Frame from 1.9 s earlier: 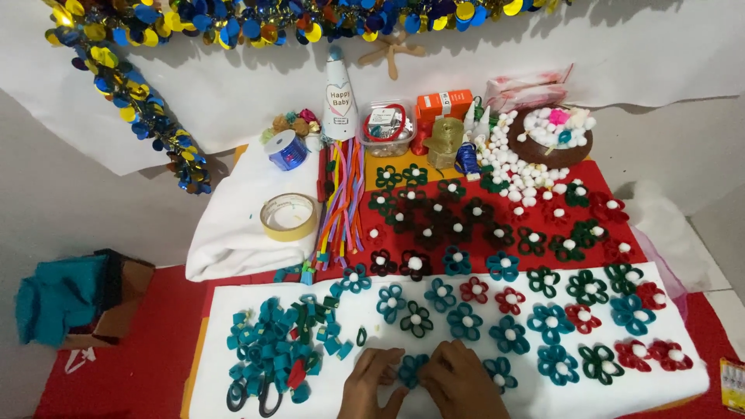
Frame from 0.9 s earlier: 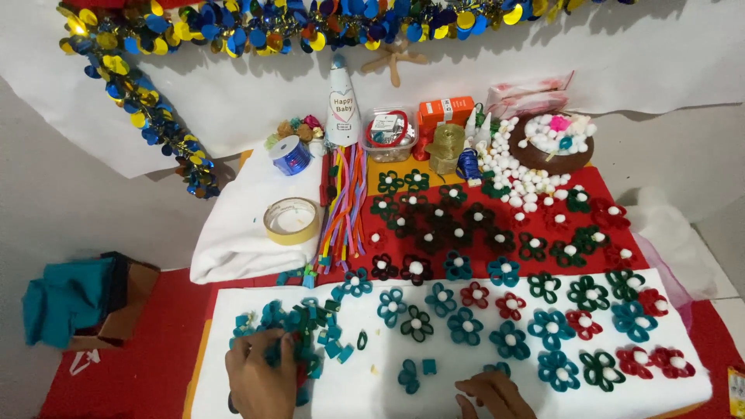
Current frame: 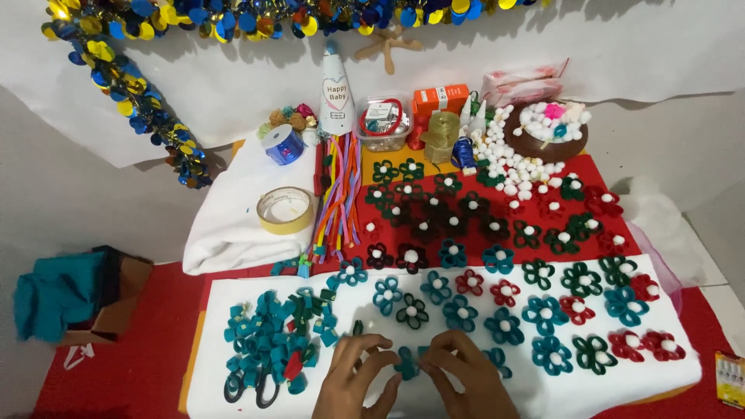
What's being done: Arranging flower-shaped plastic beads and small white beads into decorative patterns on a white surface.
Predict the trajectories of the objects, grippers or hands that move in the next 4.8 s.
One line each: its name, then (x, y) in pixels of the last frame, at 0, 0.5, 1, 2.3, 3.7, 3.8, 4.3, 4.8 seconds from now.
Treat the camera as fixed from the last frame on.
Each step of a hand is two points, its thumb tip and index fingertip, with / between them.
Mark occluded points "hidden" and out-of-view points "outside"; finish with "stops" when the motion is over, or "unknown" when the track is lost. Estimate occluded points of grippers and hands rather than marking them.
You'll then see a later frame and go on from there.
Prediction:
teal petal loop: hidden hidden hidden hidden hidden (286, 328) (399, 352) (420, 357)
left hand: (399, 371)/(399, 361) (410, 394)/(401, 341) (419, 389)/(406, 345) (420, 389)/(406, 347) (266, 331)/(265, 318) (278, 334)/(279, 314) (398, 357)/(383, 321) (426, 400)/(398, 335)
right hand: (424, 365)/(422, 365) (424, 370)/(425, 374) (434, 359)/(423, 348) (423, 350)/(417, 349) (445, 350)/(436, 329) (437, 354)/(427, 334) (414, 355)/(397, 340) (429, 355)/(420, 353)

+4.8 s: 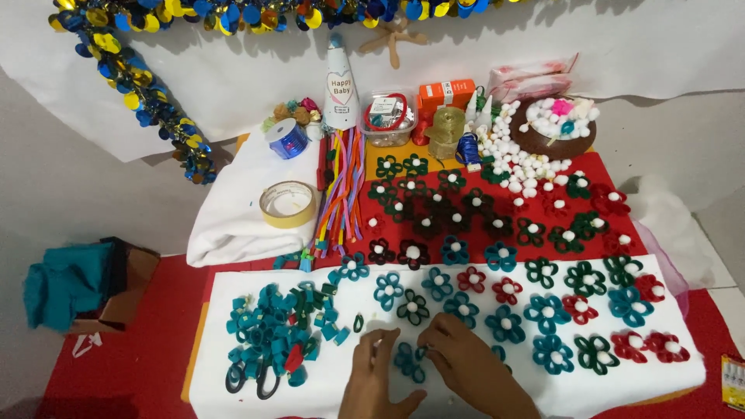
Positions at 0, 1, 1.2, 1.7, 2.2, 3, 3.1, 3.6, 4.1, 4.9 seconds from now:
teal loop-petal flower: (409, 361) (409, 346) (408, 350) (409, 351) (408, 351) (408, 353) (406, 352) (404, 348) (409, 349) (412, 353)
left hand: (425, 396)/(398, 330) (411, 364)/(411, 323) (406, 369)/(416, 333) (403, 382)/(396, 354) (409, 374)/(403, 372) (395, 368)/(397, 356) (399, 366)/(399, 356) (407, 365)/(405, 354) (407, 361)/(408, 348) (409, 375)/(410, 346)
right hand: (429, 351)/(420, 349) (428, 352)/(424, 347) (427, 354)/(422, 347) (431, 363)/(421, 350) (424, 365)/(421, 360) (421, 358)/(413, 348) (421, 357)/(415, 348) (417, 356)/(415, 352) (422, 355)/(418, 353) (428, 360)/(427, 347)

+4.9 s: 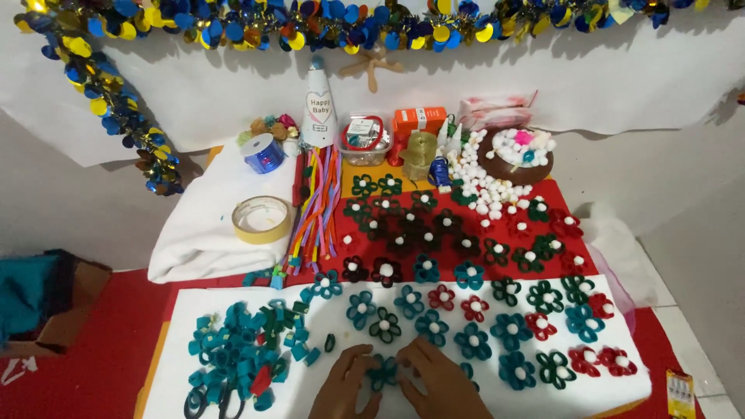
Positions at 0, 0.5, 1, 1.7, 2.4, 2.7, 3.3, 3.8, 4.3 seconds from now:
left hand: (379, 395)/(381, 365) (370, 398)/(378, 350) (377, 394)/(380, 349) (339, 365)/(350, 361) (358, 382)/(351, 362) (350, 369)/(351, 360) (380, 388)/(369, 349) (375, 386)/(370, 353) (377, 378)/(387, 362)
right hand: (398, 378)/(397, 366) (402, 386)/(393, 357) (400, 382)/(390, 349) (505, 198)/(498, 184) (507, 171)/(493, 170) (507, 182)/(496, 181) (391, 371)/(375, 366) (392, 370)/(376, 364) (446, 369)/(435, 351)

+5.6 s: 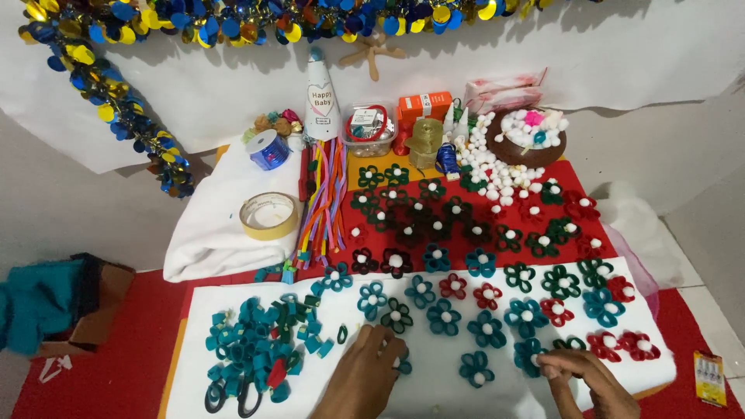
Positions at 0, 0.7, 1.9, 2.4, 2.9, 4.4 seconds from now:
small white bead: (396, 363) (394, 361) (405, 366) (407, 367) (408, 368) (430, 362)
left hand: (392, 367)/(405, 349) (388, 371)/(384, 356) (385, 392)/(379, 335) (395, 381)/(398, 340) stops
right hand: (548, 373)/(538, 351) (411, 366)/(406, 356) (423, 372)/(412, 345) (410, 373)/(405, 358) (406, 373)/(407, 364) (422, 372)/(408, 341)

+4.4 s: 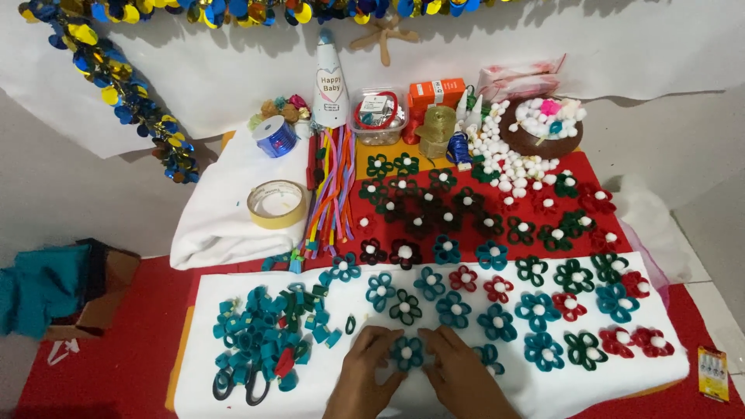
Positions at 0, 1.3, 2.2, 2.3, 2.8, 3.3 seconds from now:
teal loop-petal flower: (406, 353) (406, 342) (440, 356) stops
left hand: (403, 375)/(404, 333) (366, 355)/(361, 333) (400, 372)/(393, 348) (415, 377)/(407, 344) (417, 368)/(409, 341) (416, 369)/(408, 342)
right hand: (430, 365)/(416, 333) (405, 366)/(393, 347) (501, 388)/(494, 339) (487, 386)/(489, 340) (488, 388)/(478, 341) (478, 381)/(467, 352)

